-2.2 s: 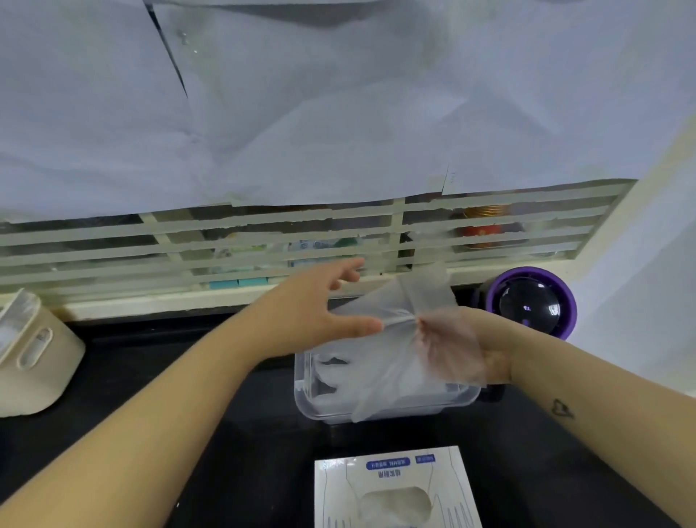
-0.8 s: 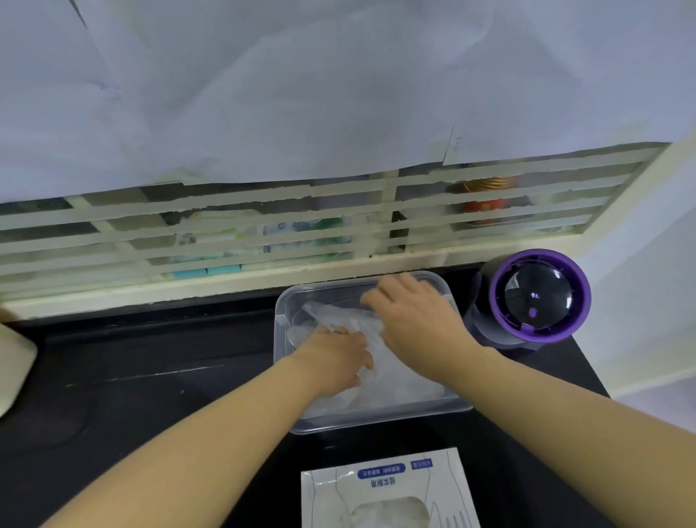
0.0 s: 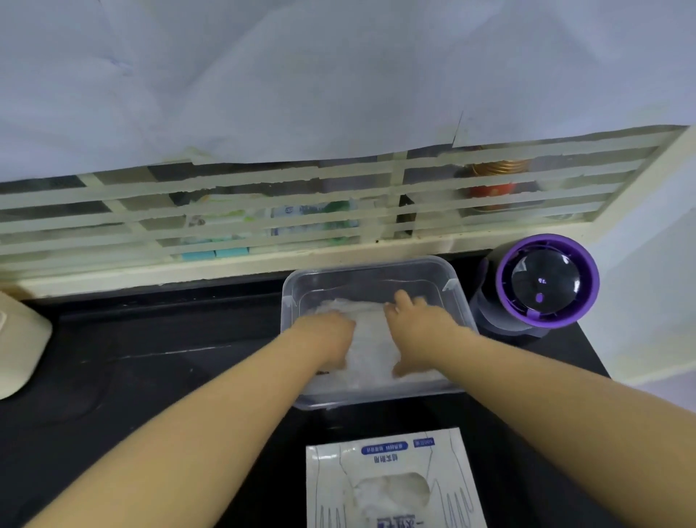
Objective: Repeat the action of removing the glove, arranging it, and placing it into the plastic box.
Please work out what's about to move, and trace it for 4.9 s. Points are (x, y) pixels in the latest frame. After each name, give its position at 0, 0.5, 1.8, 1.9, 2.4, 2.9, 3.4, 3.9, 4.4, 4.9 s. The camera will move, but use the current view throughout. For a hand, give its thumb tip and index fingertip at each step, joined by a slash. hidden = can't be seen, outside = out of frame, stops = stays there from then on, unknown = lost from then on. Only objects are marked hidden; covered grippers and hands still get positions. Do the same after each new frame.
clear disposable glove: hidden hidden hidden hidden hidden (397, 489) (407, 383) (382, 325) (397, 347) (439, 237)
clear disposable glove: hidden hidden hidden hidden hidden (397, 489) (389, 388) (369, 332) (378, 360) (246, 401)
white cardboard glove box: (391, 493) (391, 493) (395, 492) (396, 490) (404, 493) (401, 482) (395, 478) stops
left hand: (344, 359)/(352, 326) (354, 510)/(376, 451) outside/(368, 440) outside/(368, 441) outside/(373, 442) outside/(366, 435) (394, 487)/(398, 418) (308, 265)/(230, 196) (398, 320)/(409, 302) (295, 251)/(352, 308)
right hand: (391, 367)/(387, 302) (392, 509)/(399, 494) (382, 491)/(386, 490) (384, 472)/(377, 462) (388, 497)/(393, 501) (387, 427)/(393, 428) (416, 323)/(402, 346) (412, 299)/(386, 300) (421, 313)/(390, 311) (458, 216)/(428, 224)

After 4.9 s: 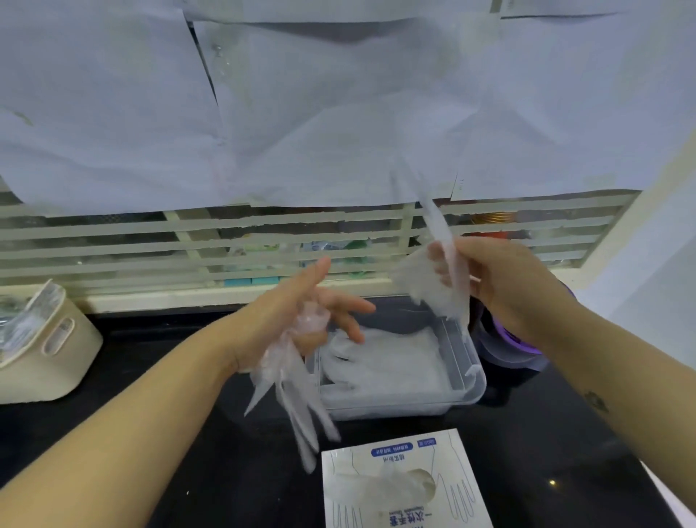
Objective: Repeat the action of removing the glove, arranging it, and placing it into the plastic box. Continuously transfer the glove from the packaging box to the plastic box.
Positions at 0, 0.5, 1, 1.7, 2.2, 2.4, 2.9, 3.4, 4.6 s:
clear disposable glove: (437, 261) (353, 293) (370, 297) (382, 344) (387, 357) (383, 359) (387, 363) (389, 364) (393, 364)
clear disposable glove: (291, 370) (324, 421) (336, 394) (267, 344) (298, 347) (307, 345) (303, 354) (307, 351) (364, 294)
left hand: (335, 261)/(371, 310) (372, 298)/(388, 327) (353, 285)/(383, 273) (365, 323)/(376, 311) (360, 368)/(356, 366) (361, 368)/(355, 374) (375, 357)/(374, 338) (371, 384)/(365, 340) (348, 250)/(350, 237)
right hand: (451, 246)/(429, 251) (385, 356)/(372, 356) (411, 298)/(400, 283) (415, 317)/(407, 298) (418, 340)/(407, 311) (391, 361)/(379, 342) (393, 389)/(377, 343) (401, 389)/(399, 338) (397, 302)/(397, 268)

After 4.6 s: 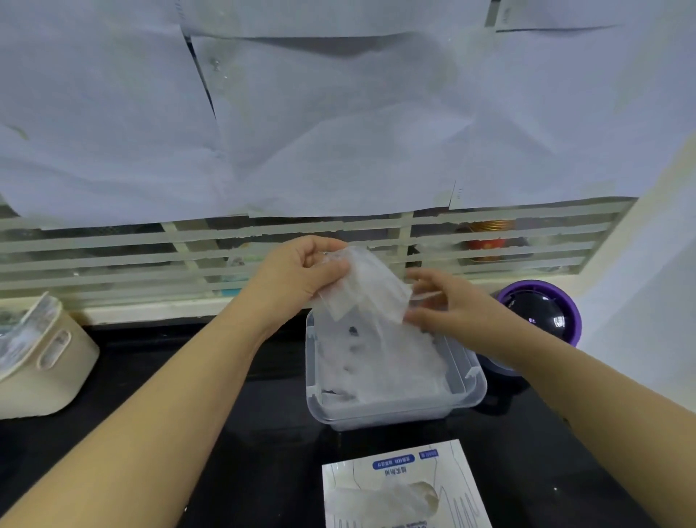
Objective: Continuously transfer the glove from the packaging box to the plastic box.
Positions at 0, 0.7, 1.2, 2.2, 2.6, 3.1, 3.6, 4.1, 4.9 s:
clear disposable glove: (364, 305) (375, 368) (363, 355) (385, 376) (387, 373) (386, 380) (386, 376) (382, 381) (382, 381)
clear disposable glove: (383, 504) (383, 504) (383, 504) (383, 504) (383, 504) (383, 504) (383, 504) (383, 504) (392, 467)
white cardboard glove box: (402, 494) (402, 494) (402, 494) (402, 494) (402, 494) (402, 494) (402, 494) (408, 520) (401, 496)
left hand: (347, 261)/(349, 248) (364, 305)/(358, 321) (383, 285)/(386, 288) (352, 378)/(370, 371) (394, 399)/(386, 347) (369, 377)/(369, 349) (370, 395)/(374, 345) (384, 525)/(387, 484) (377, 522)/(384, 443)
right hand: (397, 313)/(396, 278) (412, 294)/(403, 320) (397, 309)/(403, 280) (403, 392)/(385, 350) (395, 408)/(390, 344) (390, 402)/(397, 341) (393, 391)/(389, 338) (396, 521)/(370, 465) (399, 484)/(398, 479)

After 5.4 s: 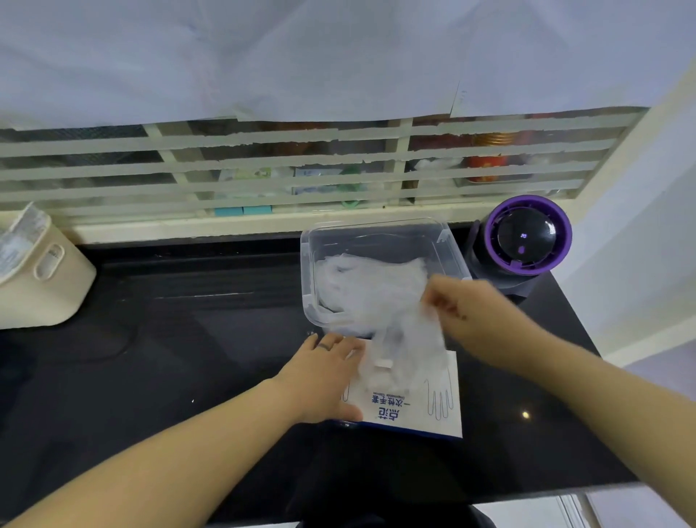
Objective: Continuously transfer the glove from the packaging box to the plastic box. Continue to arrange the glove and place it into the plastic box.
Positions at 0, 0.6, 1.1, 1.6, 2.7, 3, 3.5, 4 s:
clear disposable glove: (411, 343) (402, 287) (357, 213) (390, 250) (373, 257) (373, 248) (383, 265) (377, 285)
left hand: (364, 407)/(370, 344) (375, 232)/(397, 259) (341, 175)/(354, 191) (313, 204)/(342, 208) (336, 218)/(360, 209) (338, 213)/(356, 203) (378, 252)/(399, 242) (341, 298)/(342, 301)
right hand: (423, 308)/(424, 314) (415, 250)/(392, 255) (386, 201)/(392, 215) (426, 217)/(404, 225) (414, 205)/(441, 175) (419, 230)/(433, 191) (418, 265)/(397, 247) (420, 277)/(406, 262)

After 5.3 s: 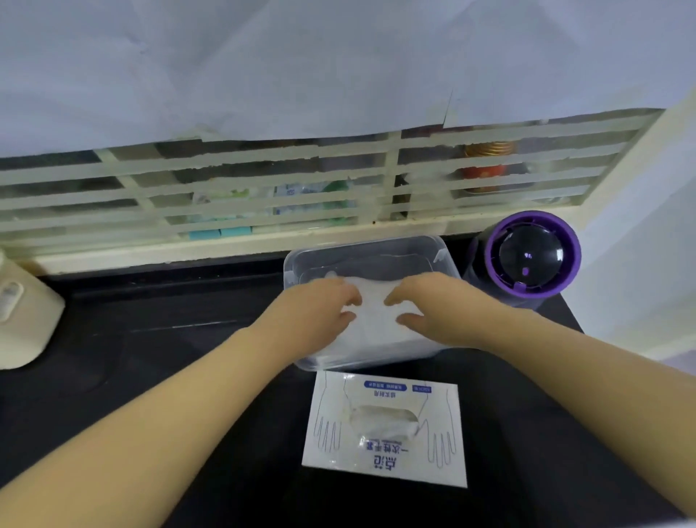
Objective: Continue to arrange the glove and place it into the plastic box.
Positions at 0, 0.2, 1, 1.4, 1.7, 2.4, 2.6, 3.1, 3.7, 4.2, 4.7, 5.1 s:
clear disposable glove: hidden hidden hidden hidden (363, 424) (387, 354) (381, 346) (363, 284) (378, 312) (371, 307) (366, 322) (375, 310)
left hand: (356, 305)/(364, 291) (362, 380)/(365, 379) (357, 458)/(376, 386) (357, 460)/(376, 383) (358, 461)/(373, 384) (365, 339)/(379, 315) (366, 284)/(376, 284) (336, 249)/(340, 256) (377, 246)/(370, 191) (358, 253)/(373, 248) (362, 279)/(381, 270) (357, 313)/(367, 305)
right hand: (392, 312)/(378, 295) (395, 397)/(391, 398) (393, 448)/(387, 439) (370, 418)/(360, 407) (370, 426)/(372, 426) (407, 298)/(382, 309) (395, 288)/(373, 309) (389, 246)/(407, 223) (386, 221)/(380, 232) (389, 281)/(376, 272) (379, 329)/(376, 307) (388, 340)/(380, 307)

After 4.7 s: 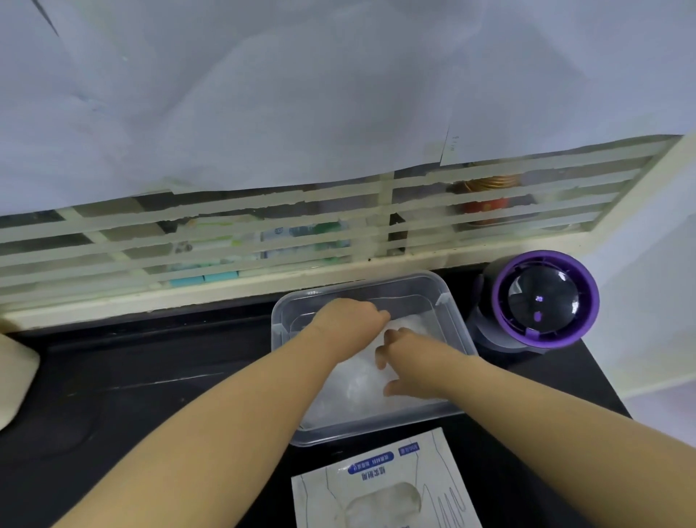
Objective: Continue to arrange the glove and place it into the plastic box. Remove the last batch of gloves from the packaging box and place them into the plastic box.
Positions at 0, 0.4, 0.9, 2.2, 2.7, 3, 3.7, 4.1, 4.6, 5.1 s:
clear disposable glove: (364, 376) (374, 360) (373, 356) (369, 377) stops
white cardboard glove box: (384, 495) (384, 495) (384, 495) (384, 495) (403, 518) (402, 515) stops
left hand: (358, 325)/(379, 312) (355, 364)/(365, 353) (359, 370)/(351, 360) outside/(361, 498) outside/(366, 495) outside/(363, 493) outside/(361, 484) outside/(360, 474) outside/(365, 465) outside/(362, 461)
right hand: (379, 383)/(375, 354) (389, 394)/(379, 353) (389, 382)/(380, 346) (411, 512)/(391, 507) (415, 527)/outside outside/(363, 521) outside (399, 523)/(379, 515) outside outside

